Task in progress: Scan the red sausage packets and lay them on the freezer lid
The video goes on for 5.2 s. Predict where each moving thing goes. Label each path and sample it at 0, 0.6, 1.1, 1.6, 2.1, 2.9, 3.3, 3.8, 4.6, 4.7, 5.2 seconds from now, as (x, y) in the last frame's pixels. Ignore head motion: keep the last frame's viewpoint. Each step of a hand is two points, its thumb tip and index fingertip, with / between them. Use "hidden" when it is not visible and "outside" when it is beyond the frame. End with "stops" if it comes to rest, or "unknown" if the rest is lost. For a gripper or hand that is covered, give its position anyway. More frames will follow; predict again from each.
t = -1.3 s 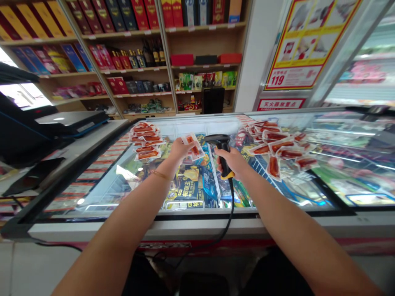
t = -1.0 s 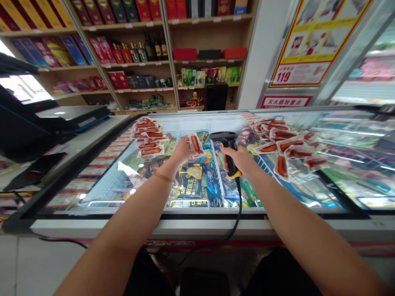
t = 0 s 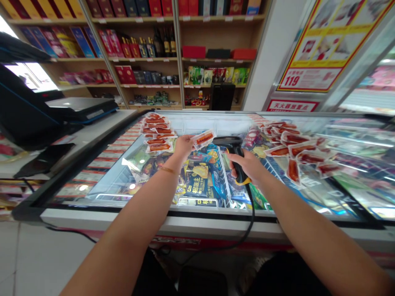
black and yellow barcode scanner: (233, 150) (227, 153) (228, 153) (265, 146) (368, 151) (247, 139) (238, 147) (237, 149) (232, 152) (230, 152) (221, 155)
red sausage packet: (204, 138) (204, 137) (205, 138) (222, 138) (305, 132) (303, 143) stops
red sausage packet: (159, 147) (159, 147) (159, 147) (159, 147) (159, 147) (159, 147) (155, 146) (174, 147) (194, 143) (191, 141) (193, 135)
left hand: (196, 140)/(197, 137) (195, 138)/(196, 134) (196, 139)/(197, 136) (213, 138)/(213, 135) (291, 132)/(291, 127) (182, 143)/(179, 138) (177, 146)/(173, 143) (178, 152)/(177, 150) (185, 144)/(184, 146) (184, 142)/(183, 143) (185, 138)/(183, 141)
right hand: (225, 155)/(230, 156) (220, 163)/(223, 161) (221, 163)/(224, 161) (256, 153)/(260, 154) (343, 152)/(353, 157) (238, 142)/(243, 145) (230, 151)/(235, 154) (228, 153)/(234, 154) (223, 158)/(228, 158) (221, 160)/(227, 159) (214, 167)/(218, 165)

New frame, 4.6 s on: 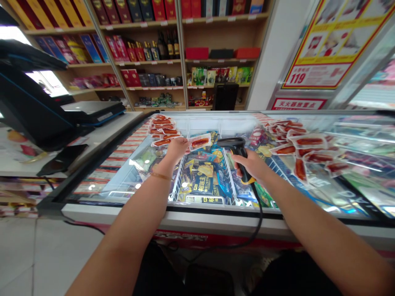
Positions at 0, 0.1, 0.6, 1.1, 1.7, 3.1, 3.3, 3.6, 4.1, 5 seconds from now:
black and yellow barcode scanner: (237, 150) (235, 150) (227, 153) (228, 152) (346, 132) (240, 147) (238, 148) (238, 149) (236, 149) (228, 150)
red sausage packet: (199, 142) (197, 140) (199, 135) (201, 137) (266, 123) (304, 129) stops
red sausage packet: (162, 142) (162, 142) (162, 142) (162, 142) (162, 142) (165, 143) (166, 143) (171, 145) (201, 140) (201, 136)
left hand: (191, 143)/(189, 145) (190, 141)/(189, 143) (191, 138)/(189, 140) (192, 141)/(190, 142) (249, 127)/(246, 127) (170, 145)/(159, 140) (166, 151)/(161, 148) (170, 153)/(168, 147) (198, 148)/(195, 138) (197, 148)/(195, 133)
right hand: (228, 156)/(234, 156) (226, 158)/(232, 157) (220, 164)/(224, 163) (221, 163)/(226, 162) (326, 136)/(333, 140) (231, 150)/(237, 152) (230, 152)/(236, 154) (229, 153)/(235, 155) (228, 153)/(233, 154) (221, 159)/(226, 159)

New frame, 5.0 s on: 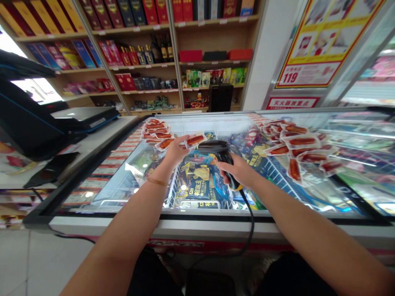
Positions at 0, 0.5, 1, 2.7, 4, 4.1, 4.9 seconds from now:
black and yellow barcode scanner: (222, 154) (227, 152) (346, 132) (235, 150) (232, 152) (231, 152) (224, 155)
red sausage packet: (194, 140) (198, 142) (267, 123) (300, 139) stops
red sausage packet: (165, 143) (165, 143) (165, 143) (167, 145) (191, 145) (191, 143) (193, 137)
left hand: (191, 151)/(190, 137) (195, 152)/(192, 138) (258, 136)/(258, 119) (171, 151)/(170, 144) (184, 148)/(190, 143) (188, 149)/(191, 141) (188, 147)/(192, 134)
right hand: (215, 163)/(219, 163) (219, 157)/(223, 158) (324, 135)/(333, 141) (226, 155)/(230, 155) (223, 158)/(229, 158) (223, 159)/(229, 160) (218, 164)/(221, 163)

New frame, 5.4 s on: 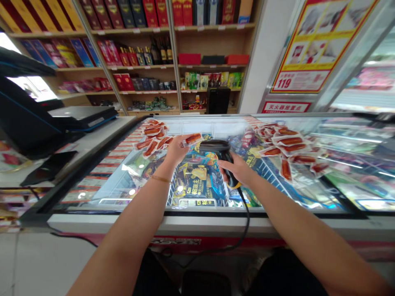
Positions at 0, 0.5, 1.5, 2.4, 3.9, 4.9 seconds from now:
black and yellow barcode scanner: (222, 154) (265, 140) (322, 135) (234, 148) (229, 152) (229, 152)
red sausage packet: (193, 139) (210, 137) hidden hidden hidden hidden
red sausage packet: (163, 143) (163, 143) (163, 143) hidden (200, 149) (198, 141)
left hand: (187, 149)/(192, 137) (208, 146)/(207, 135) (249, 132)/(246, 124) (173, 145)/(170, 145) (199, 160)/(197, 144) (196, 152)/(194, 140)
right hand: (216, 162)/(219, 162) (255, 145)/(259, 146) (305, 136)/(312, 141) (225, 150)/(230, 152) (222, 155)/(225, 156) (221, 157)/(225, 157)

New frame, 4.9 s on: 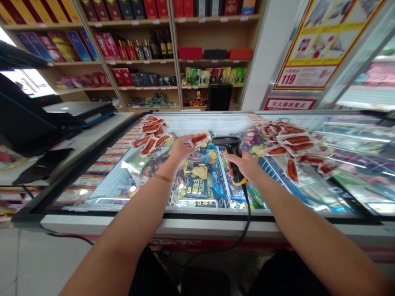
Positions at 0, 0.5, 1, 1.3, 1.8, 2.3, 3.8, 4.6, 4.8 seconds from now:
black and yellow barcode scanner: (232, 150) (226, 152) (226, 153) (230, 151) (334, 132) (342, 139) (229, 150) (225, 153) (224, 153)
red sausage packet: (199, 138) (198, 135) (198, 134) (200, 136) (280, 118) (310, 122) hidden hidden hidden
red sausage packet: (148, 146) (148, 146) (148, 146) (148, 146) (148, 146) (148, 146) hidden (191, 156) (190, 158)
left hand: (197, 149)/(195, 137) (192, 147)/(192, 133) (192, 147)/(192, 133) (195, 149)/(193, 135) (251, 136)/(251, 120) (281, 134)/(283, 120) (161, 136)/(154, 131) (185, 150)/(183, 141) (185, 154)/(185, 149)
right hand: (223, 155)/(227, 156) (219, 161)/(222, 160) (219, 162)/(222, 161) (223, 157)/(226, 156) (315, 135)/(323, 141) (323, 140)/(332, 144) (220, 154)/(225, 156) (216, 158)/(222, 159) (216, 158)/(221, 159)

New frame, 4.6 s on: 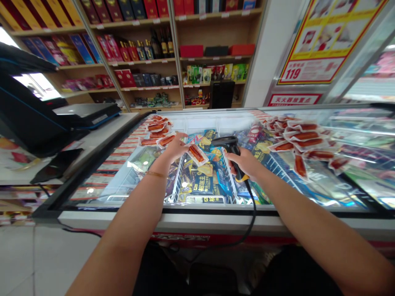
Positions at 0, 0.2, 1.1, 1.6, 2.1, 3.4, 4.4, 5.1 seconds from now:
black and yellow barcode scanner: (231, 150) (231, 150) (225, 149) (223, 149) (225, 149) (350, 131) (230, 144) (223, 147)
red sausage packet: (197, 154) (195, 156) (195, 130) (194, 129) (195, 131) hidden hidden hidden
red sausage packet: (167, 141) (167, 141) (167, 141) (167, 141) (167, 141) (167, 141) (177, 140) (189, 131)
left hand: (191, 148)/(188, 139) (190, 152)/(191, 147) (192, 141)/(187, 126) (190, 140)/(186, 125) (191, 141)/(188, 127) (272, 119)/(263, 117) (174, 146)/(173, 137) (186, 142)/(188, 129)
right hand: (223, 155)/(228, 155) (222, 155)/(228, 156) (219, 157)/(222, 156) (217, 159)/(219, 158) (217, 157)/(220, 156) (333, 133)/(341, 136) (221, 148)/(225, 150) (215, 154)/(219, 154)

